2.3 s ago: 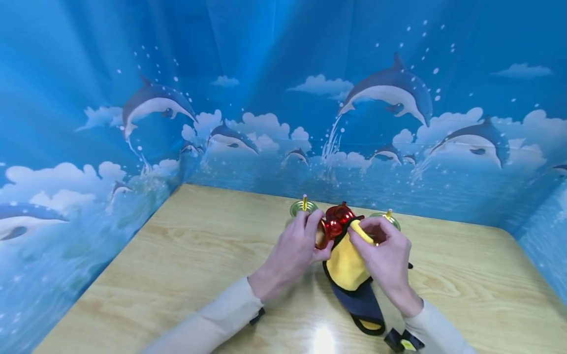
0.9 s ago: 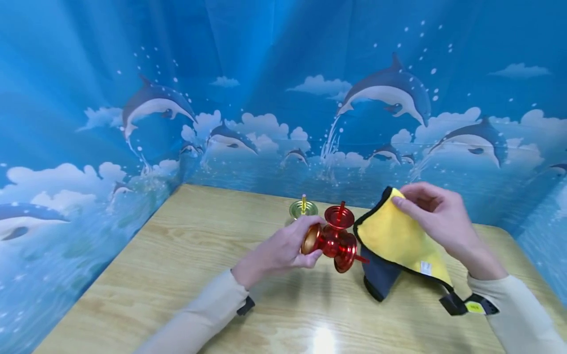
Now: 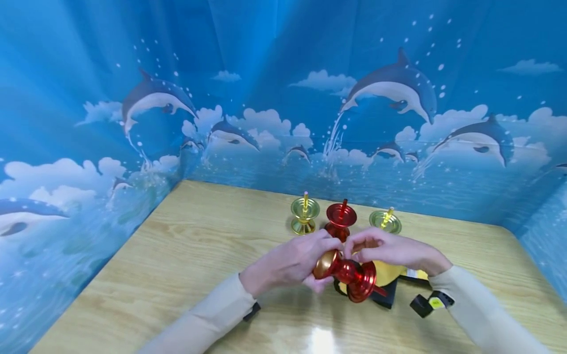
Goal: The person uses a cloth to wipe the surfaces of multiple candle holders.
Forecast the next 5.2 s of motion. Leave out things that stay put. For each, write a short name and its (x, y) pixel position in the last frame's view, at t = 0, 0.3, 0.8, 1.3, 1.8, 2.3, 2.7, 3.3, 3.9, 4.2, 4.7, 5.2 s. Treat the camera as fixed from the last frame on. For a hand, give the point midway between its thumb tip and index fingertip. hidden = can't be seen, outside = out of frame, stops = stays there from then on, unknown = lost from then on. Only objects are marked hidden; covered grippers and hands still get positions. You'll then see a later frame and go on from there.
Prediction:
red metal candle holder: (346, 272) (346, 269) (335, 260) (328, 253) (325, 248) (324, 240) (321, 236) (324, 240) (320, 237) (320, 237) (322, 245) (319, 232)
yellow and dark gray cloth: (389, 275) (385, 279) (381, 269) (366, 264) (362, 257) (388, 259) (393, 259) (362, 254) (391, 259) (393, 259) (382, 256) (391, 255)
left hand: (339, 263) (338, 261) (329, 249) (326, 243) (330, 245) (327, 240) (323, 231) (327, 239) (321, 233) (322, 234) (324, 245) (322, 227)
right hand: (352, 260) (355, 259) (355, 242) (348, 257) (339, 251) (333, 253) (332, 248) (333, 249) (330, 248) (332, 246) (331, 250) (332, 243)

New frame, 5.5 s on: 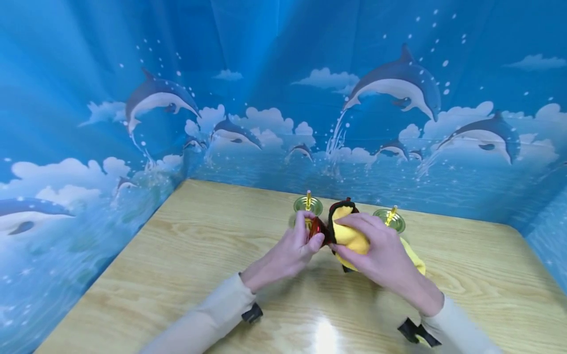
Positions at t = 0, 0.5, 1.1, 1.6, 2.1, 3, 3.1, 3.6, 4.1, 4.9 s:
red metal candle holder: (322, 231) (324, 240) (320, 241) (319, 241) (319, 242) (314, 211) (313, 207) (329, 214) (330, 215) (324, 217)
yellow and dark gray cloth: (359, 241) (365, 263) (360, 259) (359, 262) (359, 260) (394, 262) (387, 265) (358, 274) (358, 276) (377, 281)
left hand: (322, 226) (327, 237) (327, 239) (326, 240) (326, 241) (294, 209) (297, 209) (309, 216) (311, 214) (306, 209)
right hand: (335, 236) (337, 234) (335, 237) (331, 244) (332, 245) (388, 219) (375, 226) (329, 240) (330, 236) (362, 234)

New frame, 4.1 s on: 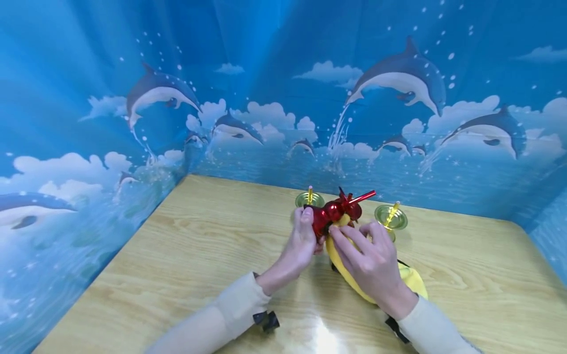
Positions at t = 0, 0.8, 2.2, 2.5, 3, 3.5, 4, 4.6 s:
red metal candle holder: (332, 211) (326, 213) (350, 256) (331, 246) (319, 225) (329, 232) (323, 242) (302, 219)
yellow and dark gray cloth: (360, 272) (378, 278) (389, 282) (388, 265) (389, 266) (381, 279) (380, 279) (414, 266)
left hand: (313, 210) (307, 205) (335, 243) (317, 237) (303, 220) (316, 225) (320, 248) (309, 217)
right hand: (332, 233) (364, 230) (359, 226) (394, 207) (407, 216) (377, 230) (376, 229) (457, 218)

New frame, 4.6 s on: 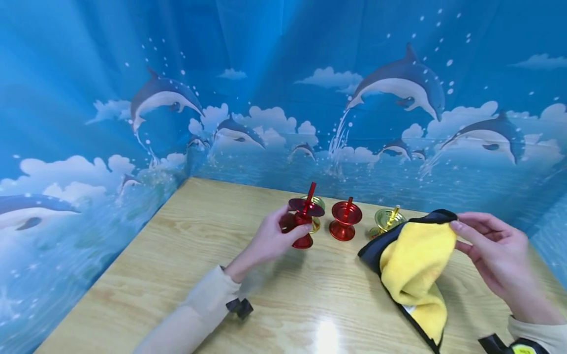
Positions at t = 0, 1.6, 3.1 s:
red metal candle holder: (303, 221) (276, 207) (276, 209)
yellow and dark gray cloth: (415, 269) (481, 234) (452, 249)
left hand: (310, 219) (276, 203) (274, 209)
right hand: (456, 221) (543, 182) (462, 266)

